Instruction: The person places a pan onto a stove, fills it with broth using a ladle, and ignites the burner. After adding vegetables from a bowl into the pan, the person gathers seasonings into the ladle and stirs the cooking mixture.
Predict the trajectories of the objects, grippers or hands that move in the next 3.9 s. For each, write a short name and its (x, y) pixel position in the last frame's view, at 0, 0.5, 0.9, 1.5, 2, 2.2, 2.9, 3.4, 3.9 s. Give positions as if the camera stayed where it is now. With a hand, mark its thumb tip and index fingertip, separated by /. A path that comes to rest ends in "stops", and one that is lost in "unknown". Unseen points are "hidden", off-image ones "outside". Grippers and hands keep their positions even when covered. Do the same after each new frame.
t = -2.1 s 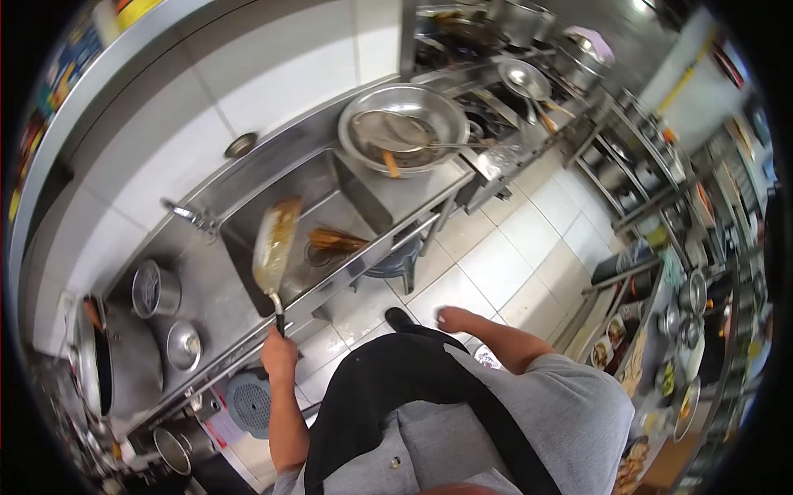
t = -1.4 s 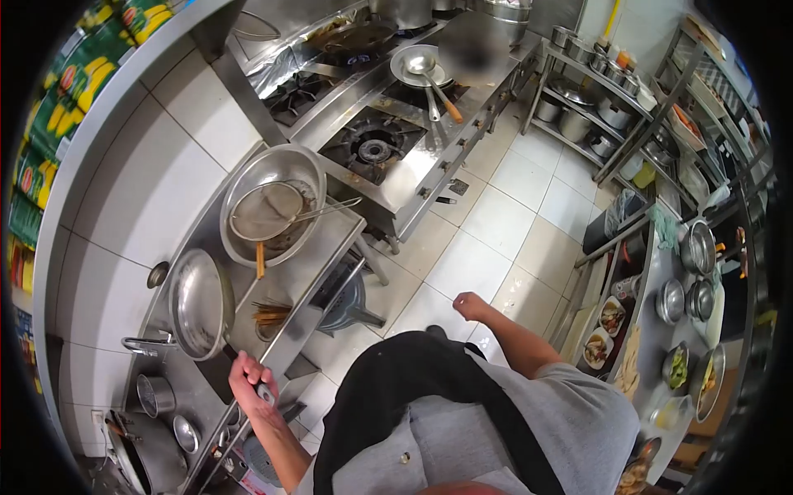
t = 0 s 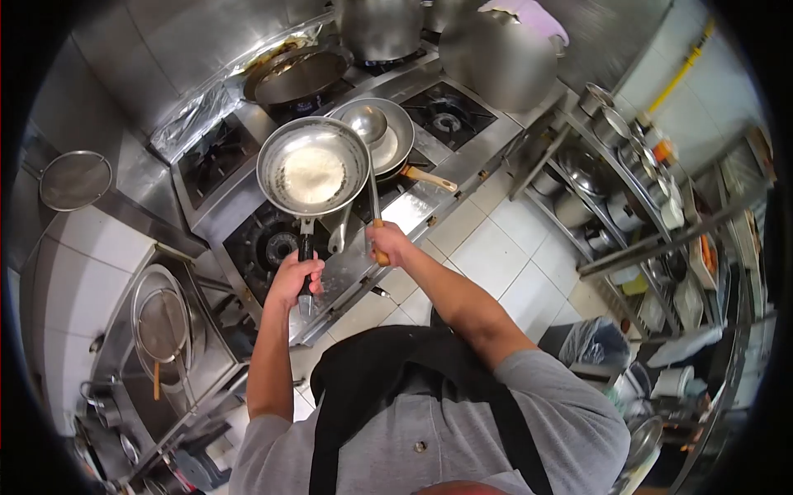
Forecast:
silver pan with black handle: (312, 168) (361, 145) (368, 152) (415, 103) (459, 102) stops
steel ladle with wooden handle: (370, 167) (419, 120) (413, 136) (469, 93) (499, 89) (502, 86) (551, 174) stops
silver pan with metal handle: (387, 141) (387, 141) (376, 177) (451, 94) (450, 110) stops
small black frying pan with wooden handle: (399, 173) (399, 173) (399, 173) (399, 173) (399, 173) (369, 172) (393, 183) (410, 310) (401, 249)
left hand: (322, 263)/(313, 262) (367, 213)/(362, 209) (376, 207)/(377, 207) (475, 152)/(467, 152) (500, 129)/(494, 134) (452, 164)/(441, 167) (472, 237)/(470, 235) (544, 411)/(535, 423) (580, 423)/(574, 435)
right hand: (367, 229)/(368, 232) (460, 188)/(460, 189) (456, 186)/(457, 190) (517, 150)/(514, 151) (522, 134)/(521, 138) (523, 126)/(522, 132) (458, 240)/(456, 242) (483, 297)/(480, 295) (456, 274)/(456, 272)

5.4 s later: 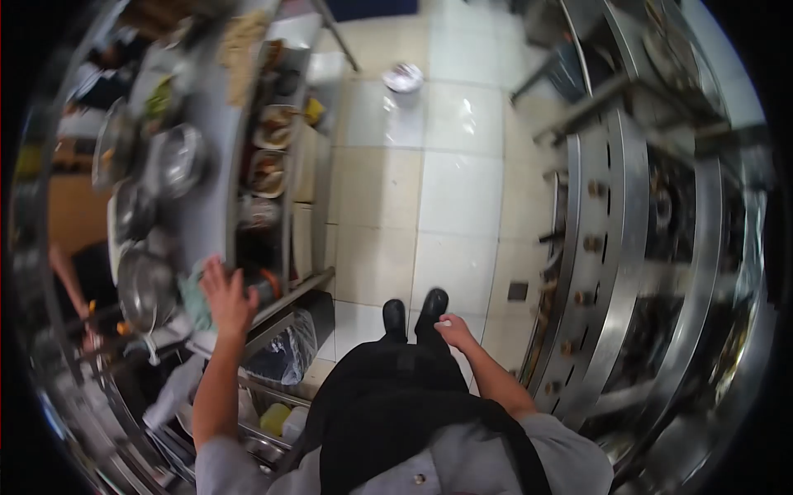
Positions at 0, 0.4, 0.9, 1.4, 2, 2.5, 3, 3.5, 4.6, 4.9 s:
silver pan with black handle: (607, 458) (607, 458) (607, 458) (607, 458) (598, 466) (605, 477) (634, 471) (621, 478) (631, 471) (641, 475)
left hand: (248, 289)/(237, 270) (241, 294)/(230, 282) (333, 178)/(334, 165) (433, 165)/(425, 167) (575, 479)/(575, 469) (599, 484)/(603, 479) (617, 489)/(619, 483) outside outside outside
right hand: (436, 324)/(443, 318) (518, 291)/(519, 292) (485, 231)/(490, 233) (617, 369)/(616, 367) (547, 493)/(542, 494) outside outside outside unknown

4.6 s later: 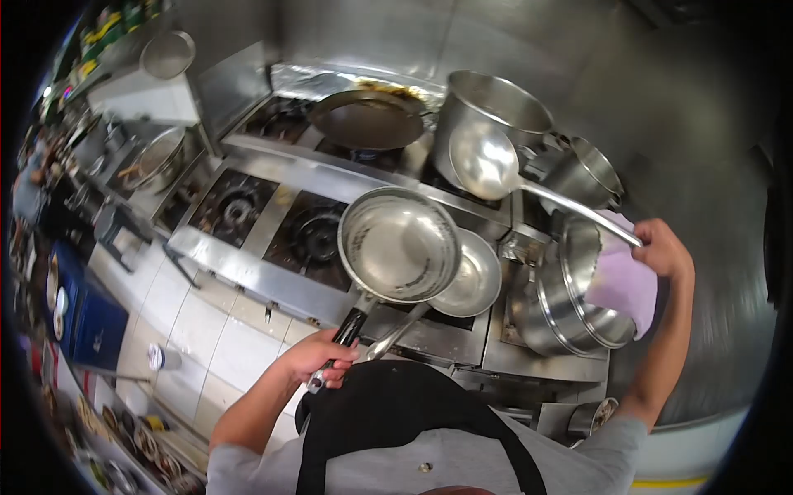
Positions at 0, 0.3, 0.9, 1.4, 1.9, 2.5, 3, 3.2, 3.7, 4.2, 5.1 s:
silver pan with black handle: (399, 245) (427, 218) (478, 186) (486, 183) (495, 177) (493, 176) (478, 183) (477, 179) (483, 169) (475, 173) (488, 168)
steel ladle with wooden handle: (530, 187) (562, 108) (534, 109) (532, 120) (550, 112) (565, 123) (546, 141) (545, 134) (543, 90) (525, 109) (544, 108)
left hand: (360, 355)/(351, 350) (390, 331)/(382, 326) (462, 293)/(451, 290) (469, 284)/(461, 280) (472, 270)/(467, 265) (471, 254)/(472, 252) (450, 266)/(448, 262) (446, 265)/(444, 260) (457, 260)/(454, 256) (456, 263)/(452, 259) (467, 259)/(469, 253)
right hand: (639, 254)/(642, 248) (634, 158)/(638, 153) (567, 111)/(565, 109) (564, 134)/(565, 131) (594, 132)/(599, 130) (637, 155)/(637, 146) (624, 182)/(626, 176) (617, 181)/(627, 178) (588, 114)/(590, 110) (559, 116)/(556, 113) (592, 127)/(597, 126)

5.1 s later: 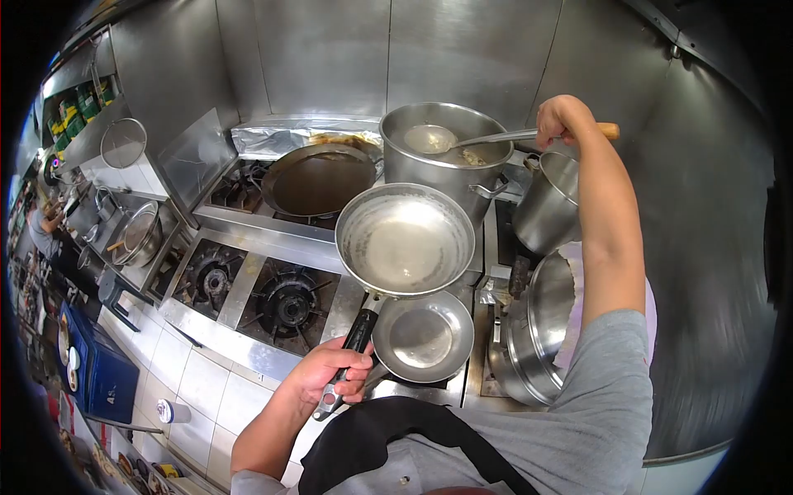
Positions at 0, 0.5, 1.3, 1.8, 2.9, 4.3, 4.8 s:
silver pan with black handle: (404, 240) (399, 234) (251, 306) (206, 289) (200, 261) stops
steel ladle with wooden handle: (478, 140) (477, 139) (331, 261) (296, 277) (293, 300) stops
blue stove lighter: hidden hidden hidden hidden hidden (165, 302) (151, 339)
left hand: (367, 361)/(370, 353) (357, 358)/(361, 351) (205, 410)/(204, 406) (178, 360)/(179, 358) (60, 183)/(60, 179) (156, 312)/(165, 305) (144, 348)/(149, 344)
right hand: (548, 148)/(556, 144) (580, 147)/(585, 136) (382, 325)/(389, 318) (306, 333)/(319, 335) (190, 345)/(196, 349) (237, 385)/(245, 384) (276, 420)/(283, 429)

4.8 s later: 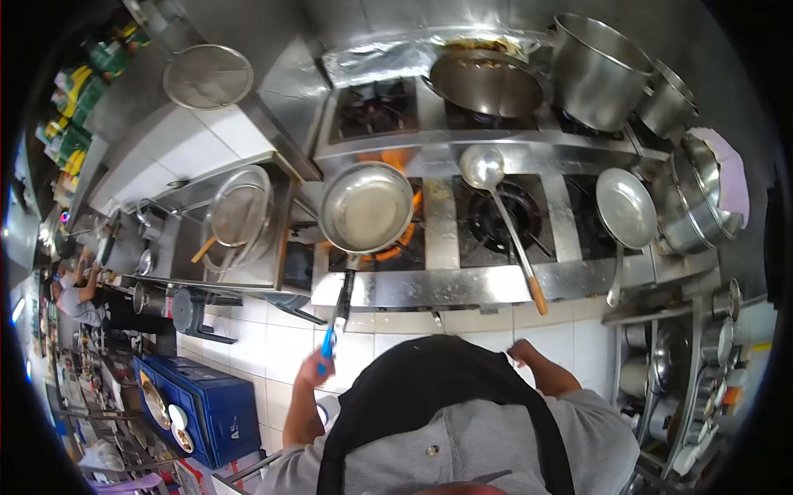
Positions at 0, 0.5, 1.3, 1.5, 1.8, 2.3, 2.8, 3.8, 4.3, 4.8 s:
steel ladle with wooden handle: (501, 208) (501, 208) (501, 208) (501, 208) (505, 216) (499, 200) (506, 198) (512, 238) (489, 233) (514, 235)
blue stove lighter: (328, 340) (90, 241) hidden hidden hidden hidden hidden hidden hidden hidden
small steel bowl: outside outside outside outside outside outside outside outside (314, 335) (351, 216)
chopped green vegetables: outside outside outside outside outside outside outside outside (313, 332) (372, 217)
left hand: (325, 358)/(327, 348) (102, 265)/(93, 249) (179, 240)/(169, 222) (421, 359)/(425, 349) (447, 429)/(443, 423) (418, 489)/(415, 484) outside outside (310, 372)/(308, 366) (352, 220)/(346, 219)
right hand: (504, 351)/(512, 357) (441, 353)/(447, 353) (519, 390)/(521, 390) (548, 334)/(553, 328) (526, 290)/(532, 281) (513, 274)/(516, 274) (511, 300)/(516, 296) (527, 330)/(531, 332) (524, 316)/(528, 321) (550, 326)/(549, 324)

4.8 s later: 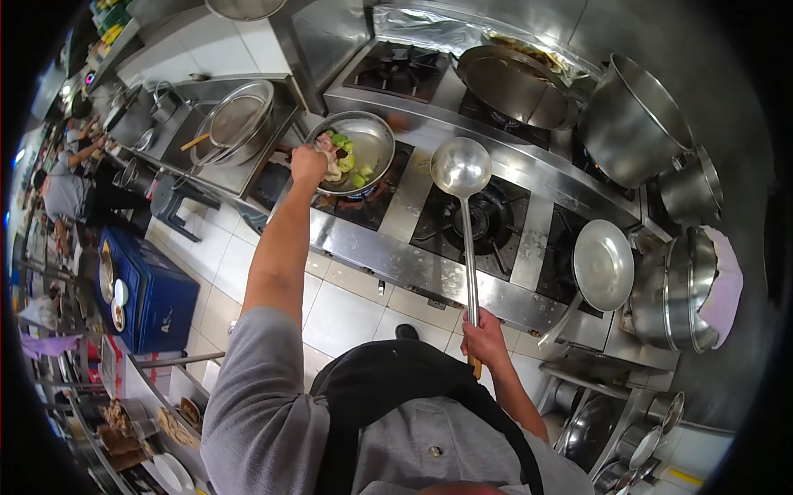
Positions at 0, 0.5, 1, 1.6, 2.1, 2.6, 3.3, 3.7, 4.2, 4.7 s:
steel ladle with wooden handle: (466, 223) (469, 222) (413, 201) (307, 231) (273, 318) (334, 452) (536, 472) (579, 488) (600, 494) outside
small steel bowl: (320, 151) (333, 118) (290, 134) (193, 484) outside hidden hidden hidden hidden hidden
left hand: (317, 154)/(313, 152) (324, 126)/(322, 124) (273, 161)/(272, 159) (208, 493)/(206, 492) (207, 469)/(209, 467) (342, 442)/(345, 440) (560, 483)/(557, 481) outside outside outside
right hand: (464, 323)/(464, 321) (466, 325)/(469, 321) (440, 312)/(441, 308) (345, 315)/(349, 315) (319, 398)/(329, 398) (347, 474)/(358, 477) outside outside outside outside

